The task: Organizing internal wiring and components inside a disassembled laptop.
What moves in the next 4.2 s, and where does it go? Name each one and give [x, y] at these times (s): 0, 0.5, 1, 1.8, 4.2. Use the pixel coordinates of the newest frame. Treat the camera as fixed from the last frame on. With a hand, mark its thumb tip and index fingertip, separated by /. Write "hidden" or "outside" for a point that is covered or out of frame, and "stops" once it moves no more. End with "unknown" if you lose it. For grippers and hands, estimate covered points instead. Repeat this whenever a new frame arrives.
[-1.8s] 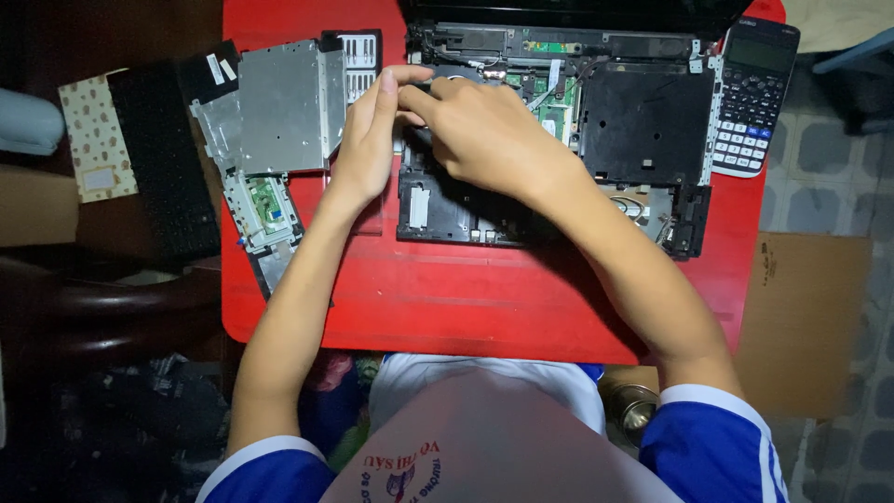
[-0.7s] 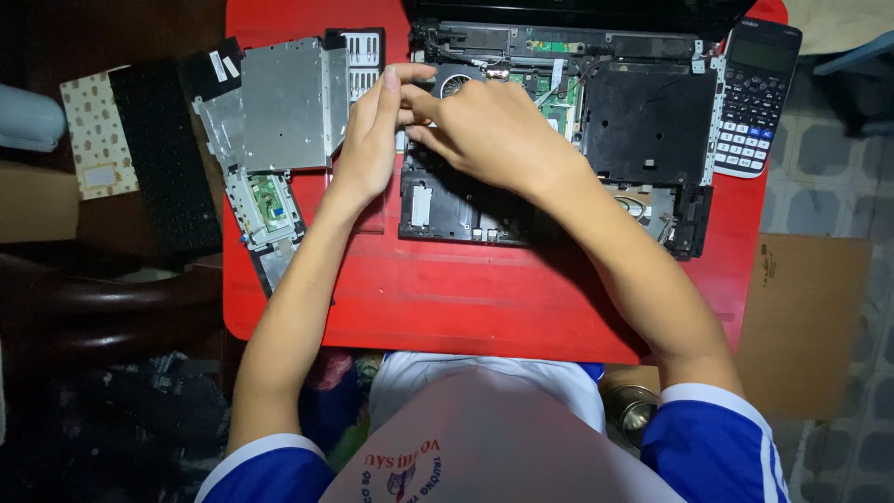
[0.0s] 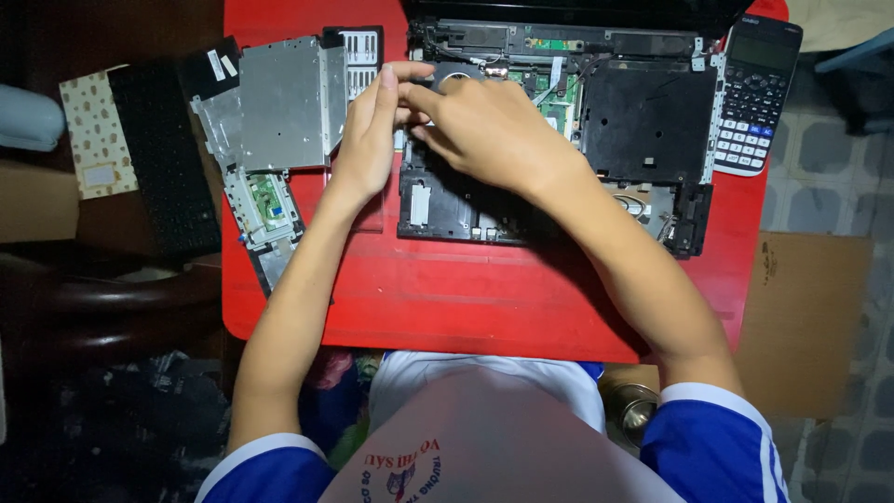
left hand: [389, 72]/[434, 72] [388, 72]/[433, 72] [389, 72]/[433, 73] [387, 73]/[432, 73] [451, 136]/[441, 81]
right hand: [427, 127]/[404, 91] [453, 134]/[408, 102] [441, 131]/[407, 94] [452, 131]/[401, 94] [838, 29]/[857, 58]

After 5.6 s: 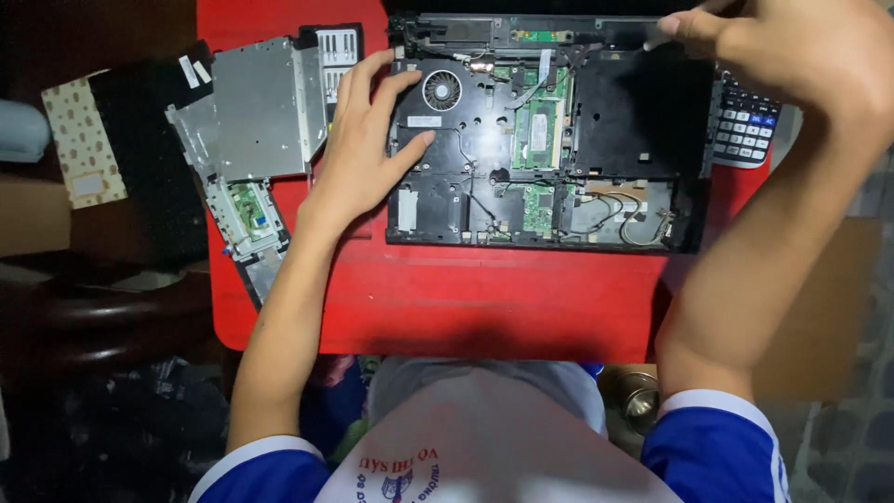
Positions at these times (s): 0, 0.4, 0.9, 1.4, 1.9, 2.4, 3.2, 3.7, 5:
slim silver-white precision screwdriver: [687, 20] [680, 33] [688, 28] [663, 32] [662, 33] [669, 35] [667, 32] [609, 66] [551, 70]
left hand: [430, 130]/[419, 73] [419, 114]/[416, 72] [414, 108]/[423, 75] [413, 106]/[416, 57] [413, 106]/[413, 55] [423, 114]/[430, 72] [424, 115]/[431, 72] [429, 114]/[437, 71] [428, 117]/[437, 78]
right hand: [676, 25]/[684, 29] [667, 10]/[698, 64] [677, 25]/[673, 16] [667, 38]/[665, 53] [668, 39]/[662, 48] [677, 40]/[663, 50] [668, 34]/[650, 24] [605, 51]/[610, 62] [573, 67]/[566, 58]

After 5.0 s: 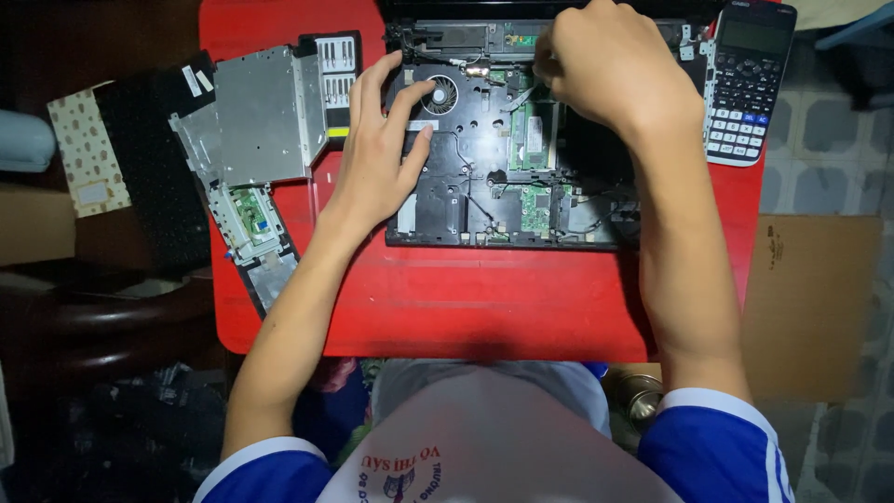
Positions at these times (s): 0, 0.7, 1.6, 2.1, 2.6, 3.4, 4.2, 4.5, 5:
slim silver-white precision screwdriver: [542, 78] [557, 49] [593, 20] hidden hidden [595, 16] [584, 27] stops
right hand: [564, 75]/[557, 66] [563, 68]/[542, 44] [581, 22]/[598, 16] unknown

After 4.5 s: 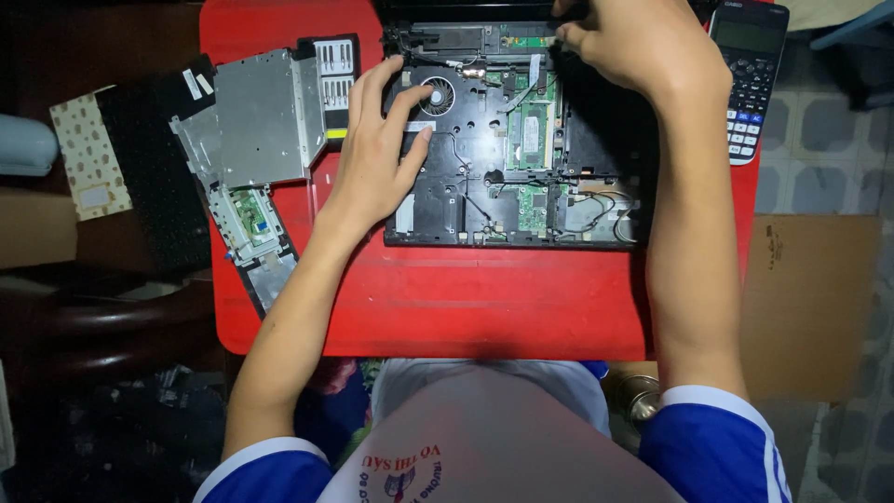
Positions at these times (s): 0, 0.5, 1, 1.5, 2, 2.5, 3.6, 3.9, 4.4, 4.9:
right hand: [573, 35]/[568, 16] [569, 44]/[563, 9] [562, 29]/[565, 21] [572, 24]/[601, 39] [571, 31]/[582, 38] [569, 35]/[563, 18] [577, 44]/[557, 6] [558, 25]/[562, 19] [558, 32]/[559, 12] [575, 40]/[560, 7]

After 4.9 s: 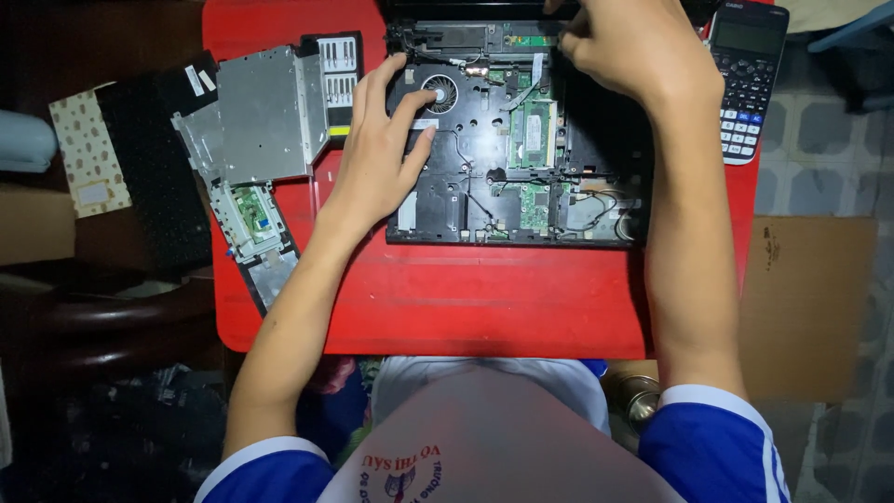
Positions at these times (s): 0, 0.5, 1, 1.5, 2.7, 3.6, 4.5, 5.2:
slim silver-white precision screwdriver: [577, 27] [578, 26] [591, 21] [571, 15] [559, 20] [555, 23] [550, 34] [541, 38]
left hand: [428, 125]/[432, 97] [428, 126]/[432, 95] [428, 126]/[431, 95] [426, 127]/[431, 94] [431, 128]/[421, 109] [429, 126]/[425, 111] [428, 125]/[430, 78] [429, 125]/[432, 83]
right hand: [577, 40]/[563, 7] [581, 43]/[589, 29] [579, 18]/[594, 35] [554, 34]/[560, 30] [544, 34]/[531, 7] [536, 40]/[521, 11] [533, 47]/[518, 19] [529, 49]/[517, 30]

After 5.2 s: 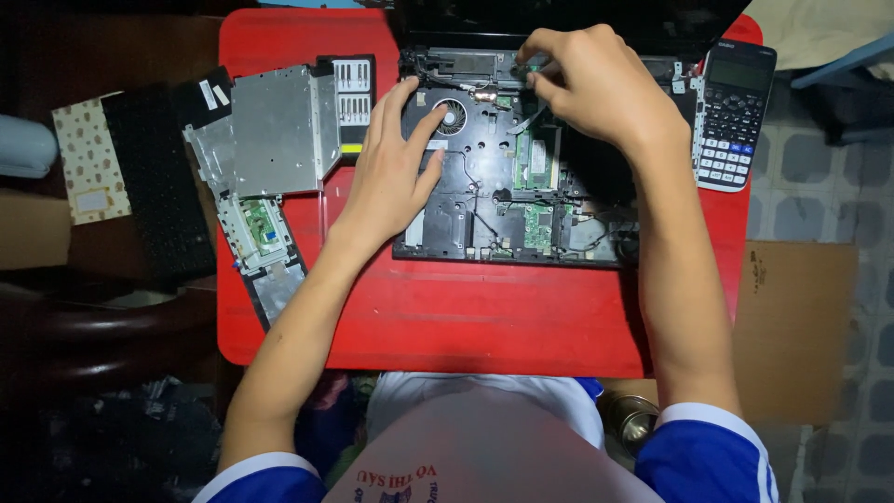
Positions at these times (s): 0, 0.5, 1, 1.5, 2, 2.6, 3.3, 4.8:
slim silver-white precision screwdriver: [548, 70] [550, 72] [547, 73] [547, 75] [547, 73] [613, 36] [818, 125] [764, 132]
left hand: [438, 147]/[443, 108] [439, 148]/[438, 115] [438, 146]/[441, 115] [450, 154]/[442, 123] [462, 153]/[450, 119] [455, 150]/[447, 96] [459, 141]/[460, 97] [511, 199]/[519, 149]
right hand: [535, 80]/[524, 61] [537, 82]/[526, 69] [536, 81]/[526, 68] [538, 83]/[527, 70] [538, 81]/[527, 70] [594, 43]/[615, 34] [795, 100]/[786, 112] [790, 98]/[735, 118]

